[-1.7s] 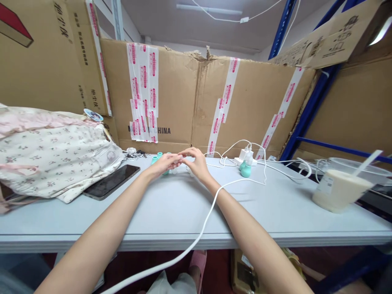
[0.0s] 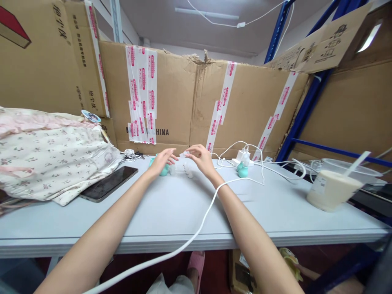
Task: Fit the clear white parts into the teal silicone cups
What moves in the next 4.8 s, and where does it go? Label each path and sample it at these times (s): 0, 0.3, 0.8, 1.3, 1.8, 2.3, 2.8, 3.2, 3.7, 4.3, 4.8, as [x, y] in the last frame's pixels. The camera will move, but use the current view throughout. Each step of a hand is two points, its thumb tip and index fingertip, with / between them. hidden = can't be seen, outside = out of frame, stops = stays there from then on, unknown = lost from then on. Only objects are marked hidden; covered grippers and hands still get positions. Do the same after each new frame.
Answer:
white nozzle cap: [183, 155] [183, 156] [182, 157] [182, 158] [172, 156] [166, 151] [175, 160] [173, 159] [175, 161] stops
left hand: [174, 150]/[177, 152] [158, 145]/[162, 148] [162, 148]/[165, 153] [184, 160]/[183, 156] [178, 157]/[174, 156] [171, 151]/[170, 153] [178, 161]/[172, 162] stops
right hand: [186, 155]/[186, 152] [201, 163]/[200, 160] [195, 167]/[194, 162] [186, 157]/[187, 156] [180, 167]/[181, 166] [179, 165]/[179, 165] [177, 156]/[177, 155] [176, 158]/[176, 157] [177, 160]/[177, 159] [177, 160]/[178, 158] [178, 163]/[176, 160]

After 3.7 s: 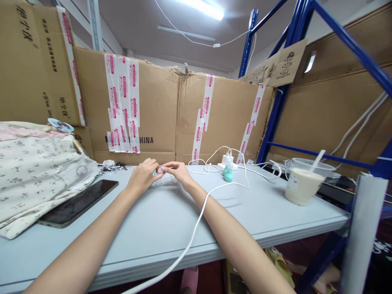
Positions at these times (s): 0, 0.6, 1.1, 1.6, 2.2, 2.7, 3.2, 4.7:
left hand: [162, 171]/[155, 173] [162, 169]/[157, 170] [163, 170]/[156, 171] [163, 167]/[159, 166] [161, 168]/[164, 161] [164, 172]/[169, 164] [165, 169]/[170, 156] [163, 165]/[165, 152]
right hand: [162, 168]/[162, 167] [161, 168]/[163, 166] [162, 171]/[160, 169] [162, 167]/[161, 167] [163, 167]/[162, 164] [166, 170]/[169, 173] [168, 166]/[169, 165] [164, 164]/[159, 162]

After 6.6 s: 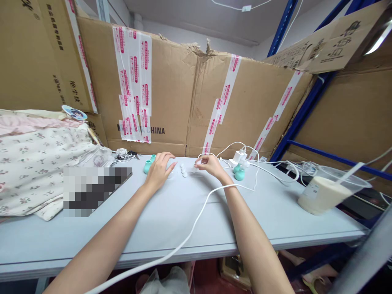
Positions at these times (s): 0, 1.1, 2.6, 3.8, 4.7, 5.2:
teal silicone cup: hidden hidden hidden [159, 173] [174, 166] [175, 167]
white nozzle cap: [198, 163] [185, 159] [186, 171] [197, 155] [193, 157] [188, 163]
small clear bottle: hidden [178, 163] [181, 171] [191, 156] [186, 159] [183, 164]
left hand: [177, 164]/[176, 159] [181, 164]/[180, 163] [182, 175]/[179, 174] [151, 159]/[142, 153] [175, 169]/[182, 163] [182, 168]/[179, 165]
right hand: [194, 167]/[195, 164] [185, 159]/[184, 157] [187, 172]/[188, 172] [196, 155]/[196, 154] [190, 162]/[191, 156] [185, 166]/[182, 160]

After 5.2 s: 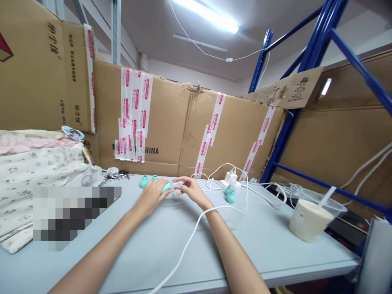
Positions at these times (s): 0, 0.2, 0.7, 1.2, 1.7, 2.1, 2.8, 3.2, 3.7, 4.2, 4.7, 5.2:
teal silicone cup: [165, 188] [166, 190] [166, 192] [162, 192] [164, 196] [162, 187] [165, 186] [177, 185] [195, 182] [205, 187] [212, 190] [220, 192]
white nozzle cap: [179, 184] [179, 187] [177, 189] [174, 189] [176, 193] [177, 179] [168, 167] [181, 168] [197, 167] [209, 175] [223, 178] [224, 179]
small clear bottle: [173, 185] [173, 189] [172, 191] [168, 191] [170, 195] [171, 183] [167, 175] [180, 176] [197, 173] [209, 180] [213, 182] [218, 183]
left hand: [172, 190]/[170, 186] [171, 192]/[167, 190] [170, 196]/[168, 192] [169, 197]/[167, 193] [172, 200]/[168, 196] [174, 186]/[170, 185] [161, 173]/[172, 178] [163, 177]/[165, 170] [147, 170]/[153, 173] stops
right hand: [175, 187]/[173, 181] [174, 189]/[173, 185] [172, 193]/[170, 189] [170, 193]/[168, 190] [170, 197]/[169, 193] [179, 176]/[174, 175] [170, 182]/[167, 174] [174, 184]/[177, 176] [193, 179]/[195, 174] [207, 182]/[210, 181] [221, 184]/[226, 183] [222, 180]/[228, 178]

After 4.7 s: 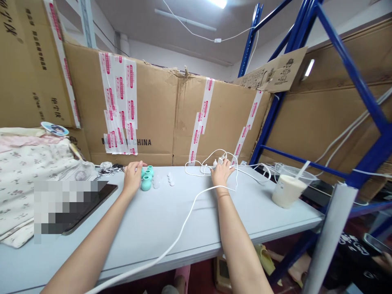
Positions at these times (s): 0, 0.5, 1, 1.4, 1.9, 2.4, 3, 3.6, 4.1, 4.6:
teal silicone cup: [206, 174] [213, 176] stops
small clear bottle: [206, 167] [211, 168] [215, 169] stops
white nozzle cap: [171, 182] [171, 182] [171, 182] [171, 182] [171, 180] [162, 172] [145, 164] [154, 168] stops
left hand: [142, 162]/[146, 166] [142, 163]/[146, 167] [142, 163]/[146, 167] [144, 164]/[147, 167] [145, 164]/[147, 167] [164, 172]/[164, 169] [147, 165]/[146, 162] [156, 169]/[156, 166] [159, 171]/[159, 168] [157, 171]/[158, 165]
right hand: [213, 168]/[218, 167] [214, 165]/[220, 162] [168, 179]/[170, 176] [174, 182]/[173, 180] [174, 181]/[174, 178] [166, 173]/[164, 169] [163, 175]/[163, 177] [163, 166]/[163, 165] [160, 168]/[161, 168] [159, 168]/[160, 166]

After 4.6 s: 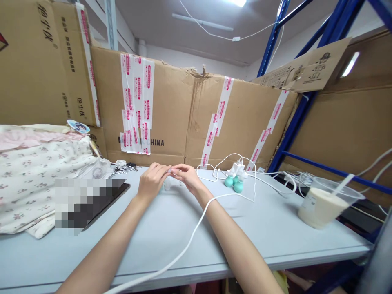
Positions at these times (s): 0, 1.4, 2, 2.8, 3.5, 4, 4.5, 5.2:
white nozzle cap: [170, 171] [178, 173] [172, 170] [176, 169] [194, 182] hidden hidden hidden
left hand: [170, 173]/[171, 167] [173, 178]/[181, 171] [170, 171]/[174, 164] [174, 172]/[177, 162] [146, 167]/[148, 166] [148, 169]/[149, 169] [149, 169]/[151, 168] [169, 188]/[172, 186]
right hand: [173, 171]/[173, 168] [179, 175]/[176, 174] [176, 170]/[172, 169] [179, 166]/[172, 162] [194, 186]/[193, 180] [177, 184]/[178, 183] [176, 184]/[177, 185] [179, 173]/[179, 172]

